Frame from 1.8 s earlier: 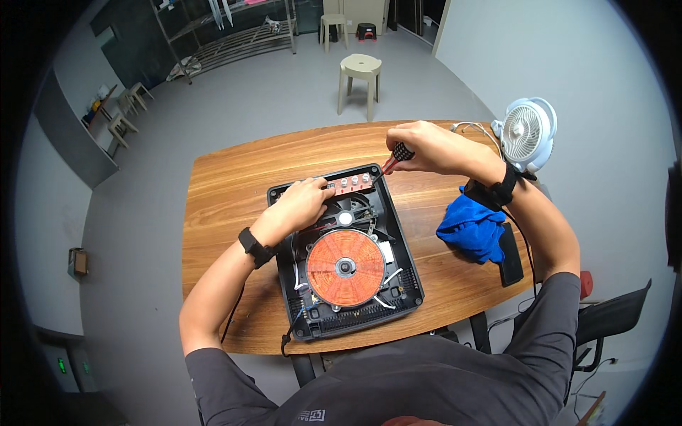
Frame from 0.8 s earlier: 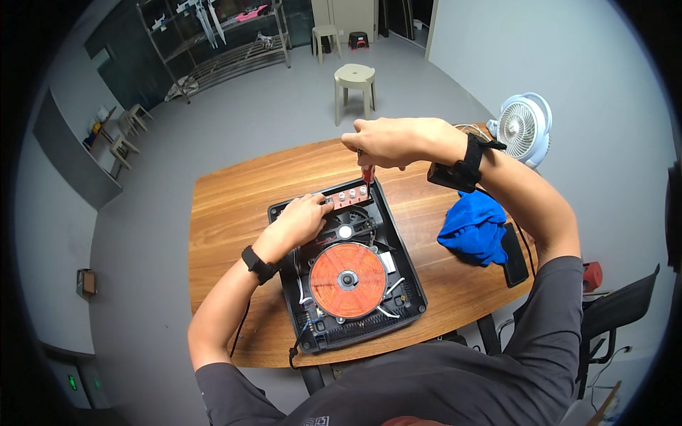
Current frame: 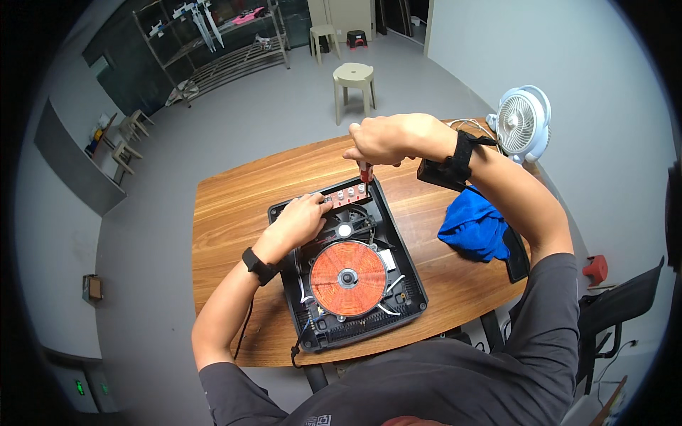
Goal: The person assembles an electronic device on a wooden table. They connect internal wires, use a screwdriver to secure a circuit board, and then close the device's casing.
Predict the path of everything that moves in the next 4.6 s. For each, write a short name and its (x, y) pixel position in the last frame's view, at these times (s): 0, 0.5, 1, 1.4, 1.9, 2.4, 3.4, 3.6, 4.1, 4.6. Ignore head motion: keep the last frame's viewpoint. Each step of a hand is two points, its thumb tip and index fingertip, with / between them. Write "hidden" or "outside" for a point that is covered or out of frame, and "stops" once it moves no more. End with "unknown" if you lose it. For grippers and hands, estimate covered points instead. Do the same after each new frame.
right hand: (351, 155)/(375, 150) (360, 158)/(360, 146) (358, 160)/(360, 137) (356, 157)/(360, 138) (363, 156)/(361, 146) (363, 163)/(365, 154) (363, 170)/(363, 150) (360, 164)/(372, 159) (367, 170)/(372, 156) (363, 168)/(362, 152)

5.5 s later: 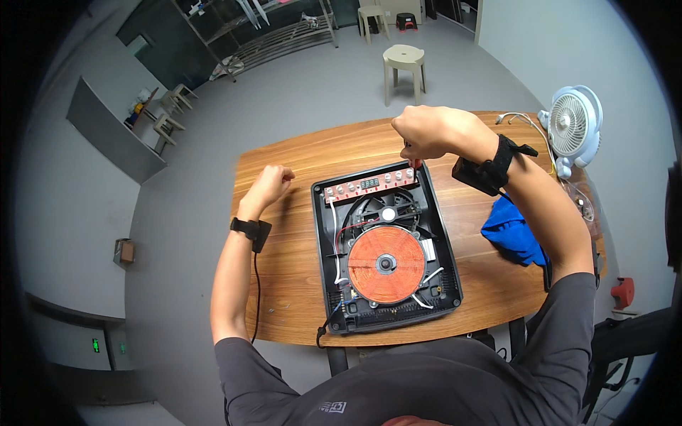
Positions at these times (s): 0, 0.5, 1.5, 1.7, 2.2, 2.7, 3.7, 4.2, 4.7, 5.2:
red and black screwdriver: (415, 160) (415, 159) (411, 144) (392, 144) (378, 152) (380, 156) (409, 140) (427, 141) (424, 141) (417, 140)
left hand: (288, 179)/(292, 175) (300, 186)/(301, 182) (321, 173)/(323, 170) (344, 184)/(345, 179) (353, 189)/(349, 181) (357, 191)/(353, 182) (368, 180)/(366, 163) (381, 192)/(385, 179) stops
right hand: (411, 152)/(419, 142) (411, 153)/(419, 142) (406, 144)/(421, 131) (391, 140)/(408, 123) (379, 151)/(393, 132) (378, 154)/(392, 135) (411, 137)/(424, 120) (425, 141)/(433, 125) (422, 142)/(429, 126) (417, 137)/(421, 127)

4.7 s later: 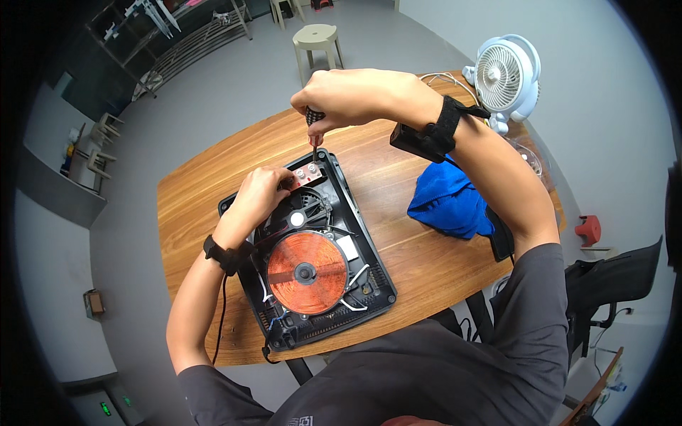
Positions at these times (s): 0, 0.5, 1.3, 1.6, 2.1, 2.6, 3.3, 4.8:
red and black screwdriver: (315, 132) (308, 133) (306, 134) stops
right hand: (313, 135)/(320, 113) (307, 130)/(311, 117) (304, 134)/(306, 118) (299, 135)/(306, 119) (302, 117)/(309, 126) (291, 117)/(296, 119) (289, 113)/(292, 117) (294, 122)/(294, 118)

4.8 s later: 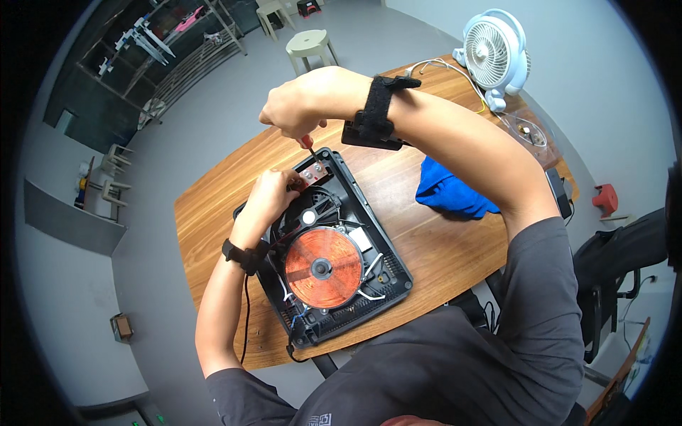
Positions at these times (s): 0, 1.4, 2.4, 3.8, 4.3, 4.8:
left hand: (297, 193)/(301, 182) (296, 195)/(301, 181) (268, 195)/(272, 178) (266, 218)/(260, 201) stops
right hand: (292, 127)/(292, 123) (292, 127)/(293, 127) (301, 136)/(319, 127) (297, 136)/(313, 123) stops

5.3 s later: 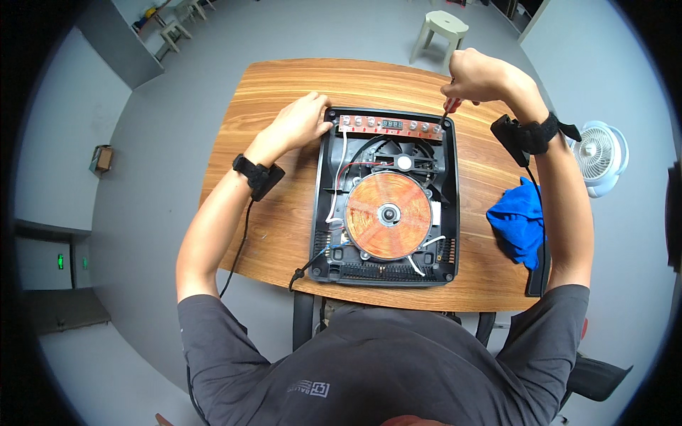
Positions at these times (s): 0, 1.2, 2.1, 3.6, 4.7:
red and black screwdriver: (453, 100) (485, 93) (509, 159) (502, 182) (502, 182)
black induction cooker base with copper coil: (388, 197) (391, 196) (389, 191) (389, 196) (486, 199)
left hand: (331, 123)/(329, 105) (328, 121)/(317, 144) (326, 116)/(315, 137) (325, 189)/(312, 193) (424, 201)/(409, 211)
right hand: (449, 89)/(469, 93) (483, 85)/(497, 90) (504, 160)/(515, 167) (443, 178)/(457, 186) (551, 190)/(556, 206)

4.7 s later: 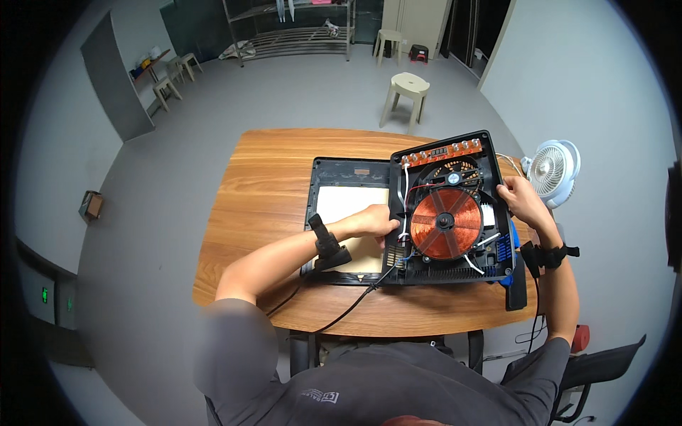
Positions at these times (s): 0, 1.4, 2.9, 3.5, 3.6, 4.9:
black induction cooker base with copper coil: (448, 211) (442, 205) (350, 211) (355, 214) (358, 213) (365, 217)
left hand: (397, 223)/(386, 235) (407, 229)/(387, 224) (306, 196)/(296, 197) (308, 194)/(298, 194) (309, 195)/(299, 194) (317, 206)/(311, 203)
right hand: (498, 186)/(508, 199) (460, 149)/(476, 168) (393, 216)/(397, 230) (398, 218)/(403, 231) (400, 218)/(405, 229) (402, 218)/(408, 234)

